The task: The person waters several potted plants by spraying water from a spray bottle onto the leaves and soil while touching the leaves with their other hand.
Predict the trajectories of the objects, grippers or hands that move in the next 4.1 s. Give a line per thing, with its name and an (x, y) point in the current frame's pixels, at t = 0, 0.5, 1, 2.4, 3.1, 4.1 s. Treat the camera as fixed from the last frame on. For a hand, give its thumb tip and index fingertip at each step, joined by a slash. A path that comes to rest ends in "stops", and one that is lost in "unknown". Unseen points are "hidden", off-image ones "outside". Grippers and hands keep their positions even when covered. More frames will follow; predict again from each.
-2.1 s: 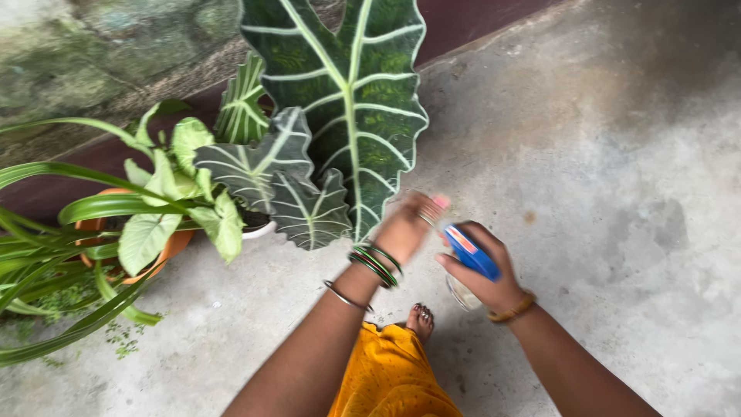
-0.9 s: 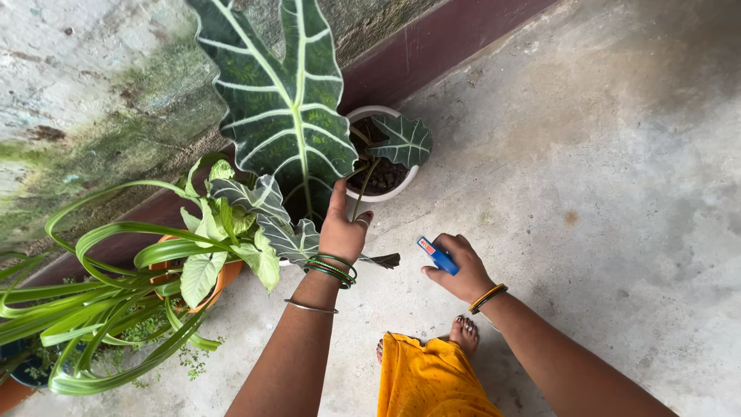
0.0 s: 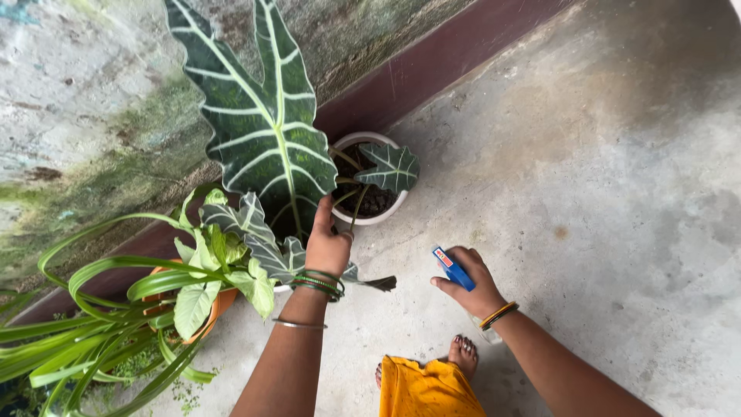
clear spray bottle with blue trigger head: (459, 276) (458, 269) (460, 267) (466, 276) (478, 297) (465, 315)
left hand: (345, 233)/(326, 192) (356, 224)/(332, 187) (360, 225)/(333, 191) (352, 228)/(327, 192) stops
right hand: (434, 282)/(443, 261) (431, 271)/(441, 255) (433, 265)/(445, 256) (438, 274)/(452, 258) (447, 279)/(461, 263) (435, 293)/(450, 286)

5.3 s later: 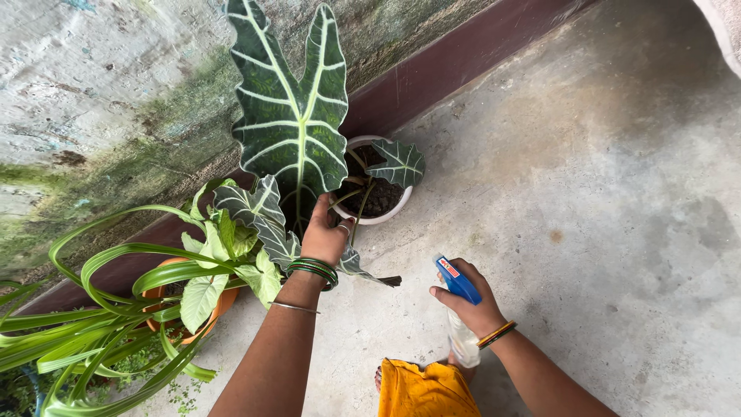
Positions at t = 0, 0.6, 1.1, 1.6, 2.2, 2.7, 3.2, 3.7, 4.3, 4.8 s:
clear spray bottle with blue trigger head: (460, 303) (467, 308) (478, 311) (508, 300) (567, 321) (535, 315) (527, 314) (535, 318) (530, 311) (512, 293)
left hand: (351, 221)/(329, 192) (340, 223)/(314, 195) (334, 232)/(313, 201) (358, 227)/(328, 206) (370, 190)/(371, 185) (362, 203)/(384, 194) (363, 199)/(387, 197) (360, 205)/(379, 209) (336, 190)/(357, 179) (327, 189)/(346, 182)
right hand: (434, 290)/(443, 271) (440, 305)/(444, 288) (451, 306)/(456, 289) (484, 291)/(490, 276) (537, 317)/(542, 292) (497, 309)/(506, 288) (491, 309)/(497, 286) (497, 312)/(503, 288) (490, 301)/(499, 287) (469, 289)/(478, 264)

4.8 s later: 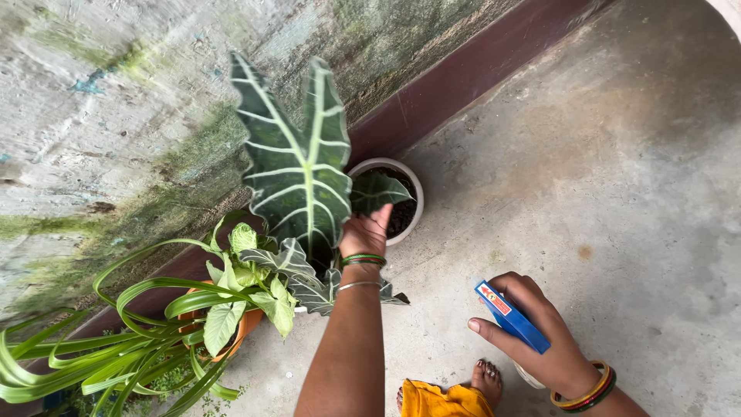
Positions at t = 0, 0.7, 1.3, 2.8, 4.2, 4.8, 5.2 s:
clear spray bottle with blue trigger head: (518, 329) (533, 335) (536, 330) (530, 334) (511, 340) (549, 343) (541, 344)
left hand: (336, 209)/(356, 199) (350, 212)/(372, 199) (347, 211)/(369, 197) (348, 213)/(369, 202) (353, 219)/(376, 206) (353, 218)/(377, 206) (407, 238)/(416, 232)
right hand: (473, 323)/(483, 296) (485, 324)/(498, 304) (482, 311)/(501, 301) (485, 308)/(501, 300) (465, 329)/(475, 311) (504, 318)/(519, 305) (500, 334)/(516, 308)

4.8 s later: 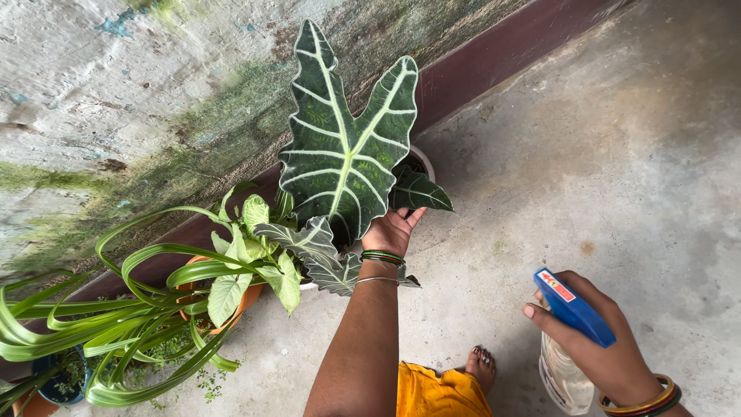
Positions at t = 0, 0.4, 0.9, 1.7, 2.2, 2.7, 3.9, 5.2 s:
clear spray bottle with blue trigger head: (570, 334) (562, 334) (578, 345) (597, 401) (602, 395) (620, 390) (632, 373) (585, 369)
left hand: (368, 198)/(391, 188) (421, 222)/(428, 217) (336, 220)/(312, 194) (354, 170)/(328, 162) (391, 118)/(379, 113) (390, 242)/(370, 227) (373, 210)/(378, 207) (380, 210)/(383, 207)
right hand: (526, 306)/(539, 295) (521, 322)/(536, 297) (532, 324)/(552, 300) (551, 369)/(567, 345) (553, 364)/(572, 340) (563, 370)/(582, 345) (589, 358)/(607, 339) (552, 371)/(562, 341)

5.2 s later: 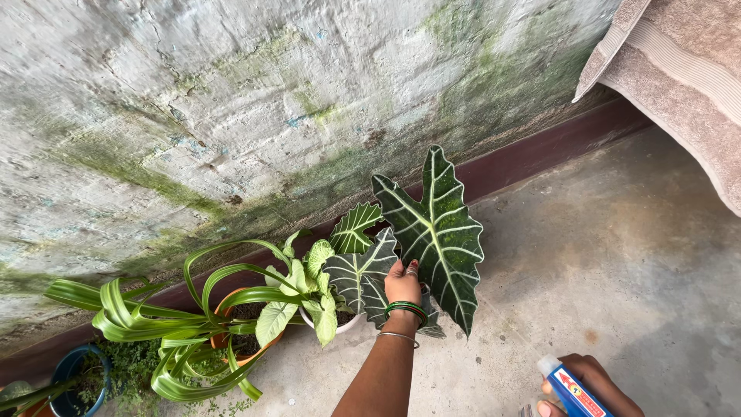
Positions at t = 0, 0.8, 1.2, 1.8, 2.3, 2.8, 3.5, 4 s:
clear spray bottle with blue trigger head: (571, 393) (576, 409) (581, 416) outside outside (523, 373) (526, 365) (549, 380)
right hand: (545, 392)/(553, 372) (547, 407)/(560, 387) (548, 408)/(565, 389) outside/(548, 402) outside/(558, 411) (495, 357)/(505, 340) (504, 341)/(509, 338) (524, 360)/(527, 347)

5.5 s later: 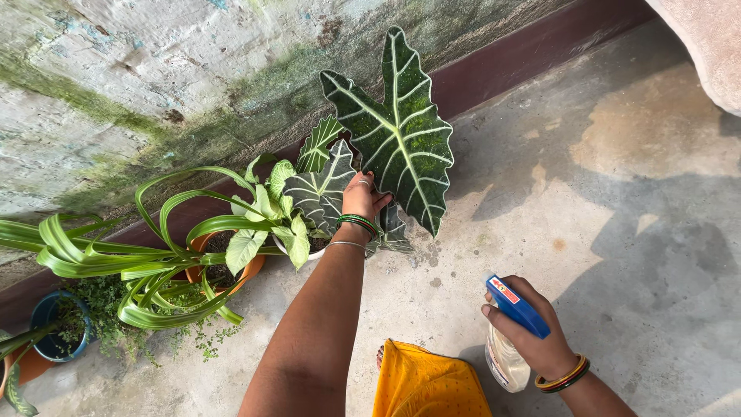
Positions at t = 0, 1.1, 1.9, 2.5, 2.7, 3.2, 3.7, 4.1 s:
clear spray bottle with blue trigger head: (512, 328) (544, 355) (499, 347) (475, 360) (471, 360) (466, 362) (473, 366) (483, 371)
left hand: (370, 174)/(376, 169) (375, 183)/(381, 178) (382, 264)/(382, 261) (358, 219)/(359, 216) (343, 207)/(362, 210) (370, 216)/(377, 216) stops
right hand: (490, 310)/(493, 297) (525, 330)/(527, 324) (479, 332)/(483, 322) (453, 346)/(461, 334) (448, 345)/(456, 335) (446, 346)/(453, 337) (452, 347)/(457, 342) (462, 349)/(466, 341)

